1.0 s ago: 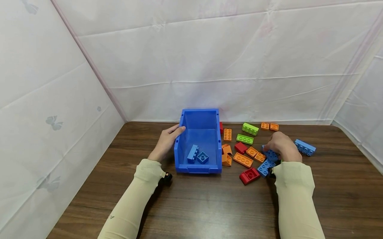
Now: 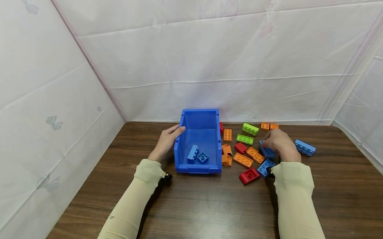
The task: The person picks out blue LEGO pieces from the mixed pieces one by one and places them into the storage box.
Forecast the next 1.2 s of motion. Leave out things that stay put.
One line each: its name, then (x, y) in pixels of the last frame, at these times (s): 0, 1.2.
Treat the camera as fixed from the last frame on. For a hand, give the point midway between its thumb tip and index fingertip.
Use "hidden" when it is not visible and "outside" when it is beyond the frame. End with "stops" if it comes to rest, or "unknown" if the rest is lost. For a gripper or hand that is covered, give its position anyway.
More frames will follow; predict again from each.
flat blue 2x4 LEGO brick: (267, 149) (256, 140)
right hand: (260, 145) (249, 134)

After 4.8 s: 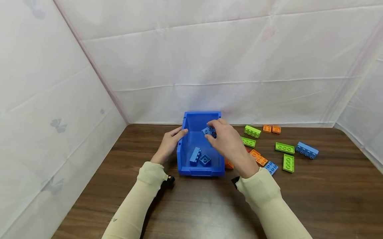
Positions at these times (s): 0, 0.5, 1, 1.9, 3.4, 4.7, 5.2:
flat blue 2x4 LEGO brick: (209, 132) (205, 128) (200, 129) (197, 132) hidden hidden (209, 149)
right hand: (202, 131) (197, 127) (192, 128) (190, 131) (196, 145) (195, 144) (191, 135)

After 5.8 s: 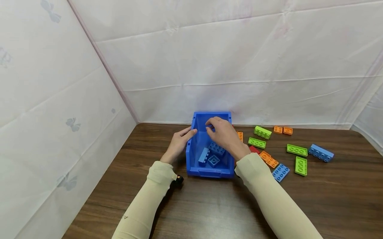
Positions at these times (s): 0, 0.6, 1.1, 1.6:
right hand: (201, 127) (206, 128) (210, 128) (224, 124)

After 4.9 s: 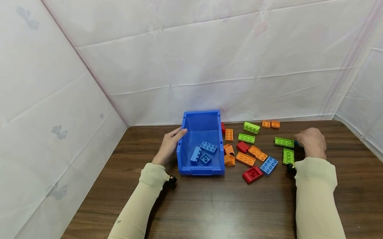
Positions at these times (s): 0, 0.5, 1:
tall blue 2x4 LEGO brick: (299, 144) (297, 142) (293, 132)
right hand: (296, 138) (295, 135) (291, 127)

